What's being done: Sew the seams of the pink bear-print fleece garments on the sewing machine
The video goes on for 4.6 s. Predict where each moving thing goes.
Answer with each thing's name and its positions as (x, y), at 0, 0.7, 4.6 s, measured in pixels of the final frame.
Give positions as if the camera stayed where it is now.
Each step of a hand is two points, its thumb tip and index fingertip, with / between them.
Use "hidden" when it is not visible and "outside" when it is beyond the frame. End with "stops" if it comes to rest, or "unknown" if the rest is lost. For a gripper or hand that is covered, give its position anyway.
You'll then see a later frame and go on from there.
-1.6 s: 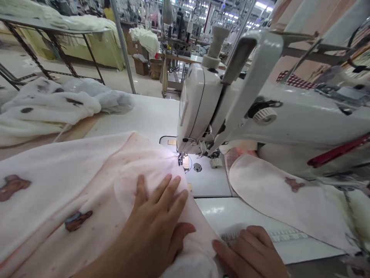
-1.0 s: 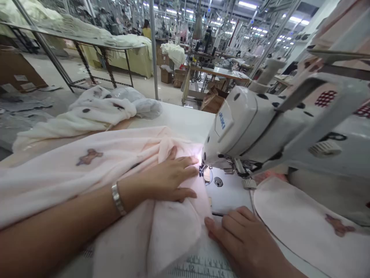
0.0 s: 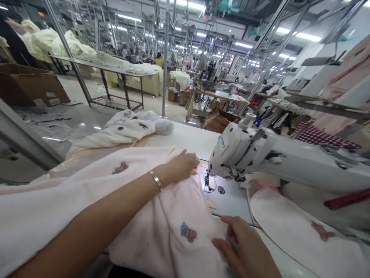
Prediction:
pink bear-print fleece garment: (133, 201) (166, 233) (148, 189)
left hand: (199, 169)/(198, 169) (171, 175)/(167, 190) (212, 239)/(217, 219)
right hand: (219, 236)/(222, 222) outside/(241, 270) (231, 244)/(219, 241)

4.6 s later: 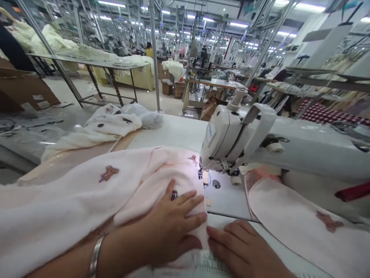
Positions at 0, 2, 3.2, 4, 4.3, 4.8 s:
pink bear-print fleece garment: (127, 193) (48, 238) (114, 222) (123, 216) (118, 215) (111, 224)
left hand: (202, 244)/(209, 220) outside (197, 193)/(192, 190) (192, 177)/(192, 179) (189, 190)/(191, 192) (193, 202)/(194, 198)

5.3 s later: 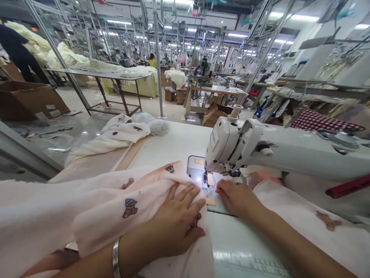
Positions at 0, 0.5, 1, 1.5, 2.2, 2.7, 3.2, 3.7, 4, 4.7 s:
pink bear-print fleece garment: (130, 212) (140, 201) (148, 198) (148, 190) (142, 186) (142, 172) (139, 172) (140, 173) (141, 173) (146, 168)
left hand: (202, 231)/(206, 203) (205, 208)/(206, 191) (202, 199)/(205, 203) (204, 185)/(203, 189) (198, 178)/(201, 172) (201, 156)/(204, 152) (196, 198)/(193, 202) (197, 207)/(194, 207) (197, 197)/(201, 184) (204, 189)/(202, 194)
right hand: (218, 189)/(217, 192) (225, 181)/(221, 183) (217, 206)/(213, 203) (209, 213)/(205, 209) (210, 196)/(210, 201) (222, 184)/(219, 187) (212, 207)/(206, 204) (204, 205)/(202, 209) (204, 204)/(202, 207) (210, 198)/(206, 198)

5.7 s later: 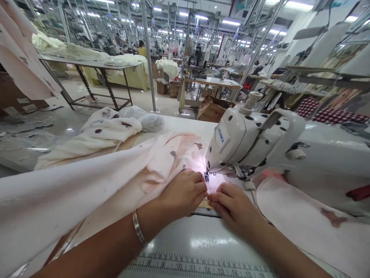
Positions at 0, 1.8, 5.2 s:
pink bear-print fleece garment: (136, 174) (130, 194) (94, 261)
left hand: (209, 192)/(206, 195) (196, 211)/(197, 202) unknown
right hand: (214, 201)/(208, 200) (223, 194)/(215, 186) outside/(270, 274)

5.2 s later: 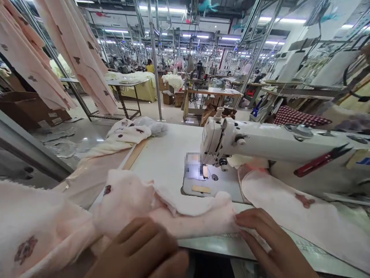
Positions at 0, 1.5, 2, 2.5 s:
pink bear-print fleece garment: (127, 208) (152, 217) (97, 167) outside
right hand: (244, 231)/(235, 222) (235, 237)/(224, 195) unknown

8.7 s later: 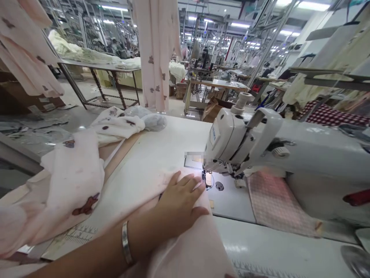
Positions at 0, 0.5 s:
left hand: (208, 210)/(206, 188) (212, 226)/(207, 204)

